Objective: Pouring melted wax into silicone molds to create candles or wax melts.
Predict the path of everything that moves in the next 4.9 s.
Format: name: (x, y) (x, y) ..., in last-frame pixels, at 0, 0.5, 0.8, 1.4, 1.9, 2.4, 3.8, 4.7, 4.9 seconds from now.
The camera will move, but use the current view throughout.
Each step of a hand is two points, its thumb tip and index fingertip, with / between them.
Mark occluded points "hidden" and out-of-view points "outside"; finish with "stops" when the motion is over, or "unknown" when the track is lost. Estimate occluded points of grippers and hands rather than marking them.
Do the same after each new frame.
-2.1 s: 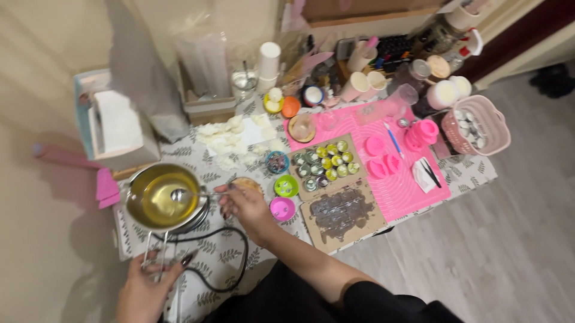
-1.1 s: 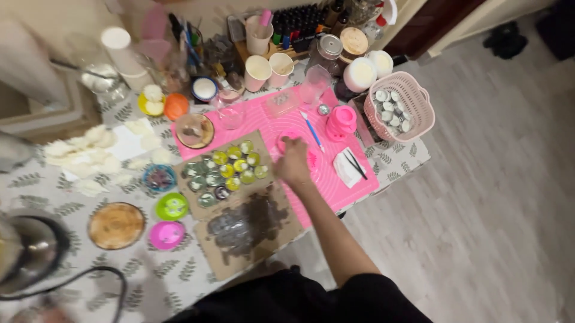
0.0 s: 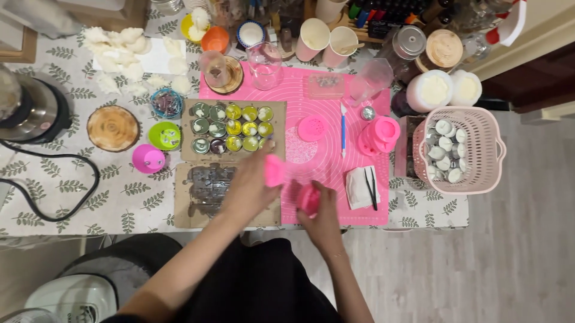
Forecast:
pink leaf-shaped silicone mold: (274, 170) (198, 179) (203, 175) (191, 180) (198, 176) stops
pink patterned pointed-oval silicone mold: (308, 198) (218, 176) (214, 175) (221, 175) stops
pink oval silicone mold: (312, 128) (312, 128) (312, 128) (301, 127) (297, 132) (248, 171) stops
small round pink silicone mold: (386, 130) (386, 130) (386, 130) (386, 130) (386, 130) (386, 130) (326, 159) (186, 205) (185, 208)
left hand: (279, 189)/(267, 139) (191, 199)/(179, 150) (190, 195)/(187, 146) (191, 195)/(166, 146) (174, 190)/(143, 149) (176, 195)/(142, 156) (180, 197)/(145, 171) (158, 222)/(157, 202) (163, 216)/(159, 195)
right hand: (298, 210)/(315, 180) (212, 192)/(209, 158) (208, 190)/(205, 157) (293, 145)/(299, 115) (288, 152)/(300, 120) (235, 181)/(259, 166) (313, 164)/(341, 144) (174, 227)/(184, 193) (182, 226)/(198, 190)

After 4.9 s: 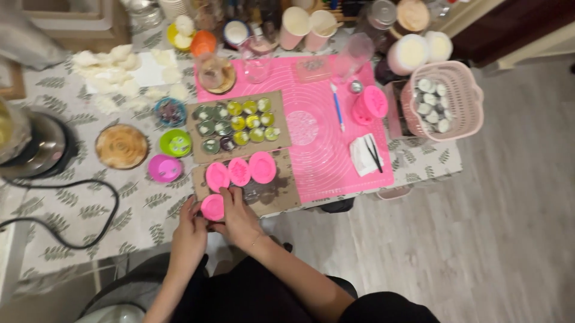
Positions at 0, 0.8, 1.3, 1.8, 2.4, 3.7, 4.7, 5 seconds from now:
small round pink silicone mold: (213, 207) (218, 200) (217, 203) (213, 202) (215, 200) (214, 201) (216, 196) (213, 195)
large oval pink silicone mold: (375, 101) (373, 94) (387, 98) (281, 187) (248, 202) (245, 198) stops
round pink starfish silicone mold: hidden hidden (368, 100) (368, 100) (368, 100) (368, 100) (377, 97) (386, 93)
left hand: (199, 215)/(190, 198) (232, 203)/(201, 179) (233, 207)/(202, 182) (226, 211)/(193, 186) (219, 215)/(196, 178) (218, 216)/(199, 177) (231, 203)/(194, 187) (226, 205)/(191, 191)
right hand: (218, 220)/(227, 185) (363, 107)/(386, 86) (370, 107)/(399, 90) (281, 186)/(286, 175) (257, 205)/(261, 199) (257, 205)/(268, 186) (365, 107)/(393, 86) (369, 104)/(396, 87)

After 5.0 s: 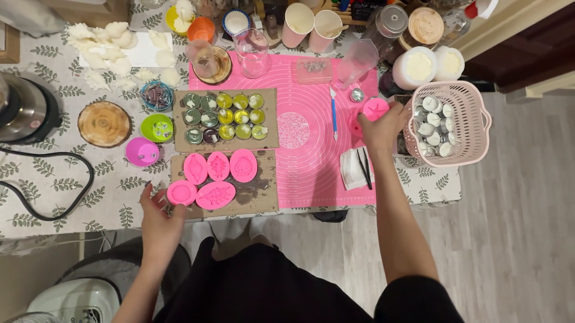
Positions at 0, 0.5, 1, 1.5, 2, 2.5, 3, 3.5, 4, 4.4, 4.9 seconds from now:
round pink starfish silicone mold: (375, 109) (251, 199) (241, 201) (237, 197) (243, 195) (243, 195) (243, 195) (243, 195) (243, 195) (243, 195) (241, 202)
round pink star silicone mold: (358, 124) (358, 124) (358, 124) (358, 124) (358, 124) (362, 107) (283, 176) (263, 179) (265, 181) (266, 181) (265, 188)
left hand: (181, 206)/(147, 186) (174, 206)/(141, 186) (168, 206)/(139, 187) (169, 204)/(146, 182) (170, 204)/(148, 181) (173, 198)/(151, 178) (173, 199)/(151, 176) (169, 197)/(154, 173) (161, 195)/(153, 174) (158, 179)/(157, 164) (159, 175)/(171, 173)
right hand: (356, 118)/(387, 104) (243, 213)/(258, 186) (232, 211)/(250, 190) (228, 209)/(242, 183) (260, 187)/(280, 164) (347, 115)/(380, 99) (276, 184)/(294, 160) (253, 191)/(272, 166) (273, 189)/(279, 176) (279, 208)/(278, 204) (273, 213)/(269, 213)

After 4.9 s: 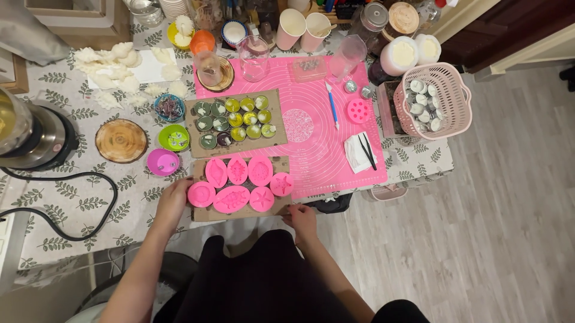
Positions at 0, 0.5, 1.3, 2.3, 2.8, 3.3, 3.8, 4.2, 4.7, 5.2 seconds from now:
pink oval silicone mold: (260, 170) (262, 172) (261, 168) (255, 166) (259, 168) (261, 168) (261, 169) (258, 165) (256, 163) (255, 159)
small round pink silicone mold: (201, 194) (202, 193) (198, 197) (193, 206) (198, 210) (200, 208) (201, 207) (200, 199) (200, 194) (199, 191)
round pink star silicone mold: (281, 184) (283, 187) (285, 183) (282, 176) (286, 176) (287, 178) (287, 179) (283, 176) (280, 174) (279, 172)
left hand: (185, 181)/(194, 179) (188, 180)/(197, 182) (186, 186)/(200, 182) (176, 194)/(195, 189) (184, 189)/(199, 188) (188, 187)/(202, 188) (190, 187)/(202, 186) (190, 181)/(199, 181) (190, 176)/(196, 180) (183, 190)/(183, 188)
right hand: (291, 207)/(287, 208) (289, 212)/(287, 206) (291, 209)/(288, 193) (293, 200)/(286, 184) (297, 200)/(290, 185) (297, 201)/(291, 186) (297, 202)/(292, 188) (291, 199)/(287, 185) (287, 197)/(289, 187) (293, 190)/(296, 178)

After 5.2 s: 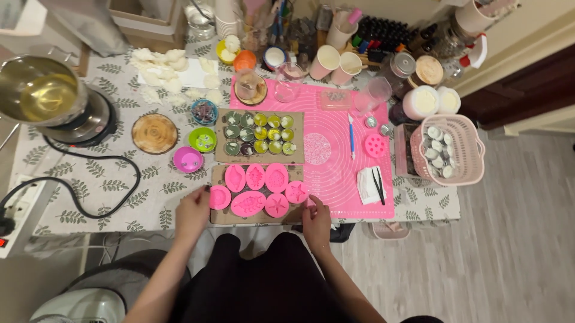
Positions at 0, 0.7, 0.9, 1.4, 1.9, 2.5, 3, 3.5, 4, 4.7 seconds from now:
metal spoon: hidden hidden hidden hidden (189, 70) (189, 70) (214, 68) outside outside outside
left hand: (206, 191)/(205, 190) (213, 202)/(209, 191) (213, 203)/(206, 189) (114, 213)/(96, 196) outside outside outside outside outside outside
right hand: (306, 209)/(311, 198) (304, 207)/(306, 191) (306, 207)/(307, 191) (276, 182)/(281, 172) (198, 171)/(204, 162) (221, 131)/(233, 124) (252, 72)/(248, 71) (65, 65)/(54, 60) (33, 86)/(23, 77) (41, 95)/(40, 92)

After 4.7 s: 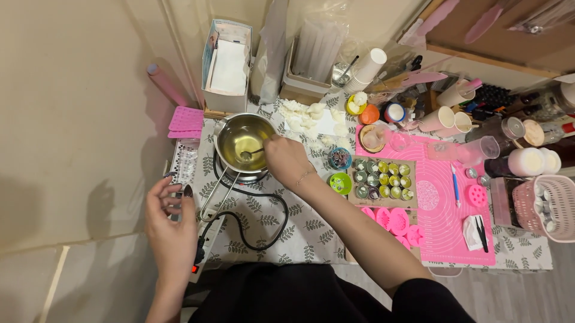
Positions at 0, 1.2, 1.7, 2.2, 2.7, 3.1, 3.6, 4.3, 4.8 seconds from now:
metal spoon: (252, 153) (245, 146) (242, 148) (240, 149) (237, 142) (240, 143) (242, 140) (244, 148) (251, 141)
left hand: (187, 197)/(169, 180) (187, 195)/(170, 179) (186, 194)/(169, 178) (184, 194)/(167, 178) (183, 194)/(166, 180) (183, 195)/(165, 179) (182, 194)/(165, 180) (182, 195)/(165, 180) (181, 194)/(156, 178)
right hand: (273, 153)/(270, 150) (264, 147)/(264, 147) (261, 150)/(260, 149) (260, 150)/(259, 149) (257, 148)/(254, 144) (259, 146)/(256, 143) (262, 146)/(255, 137) (261, 151)/(260, 148) (267, 143)/(268, 142)

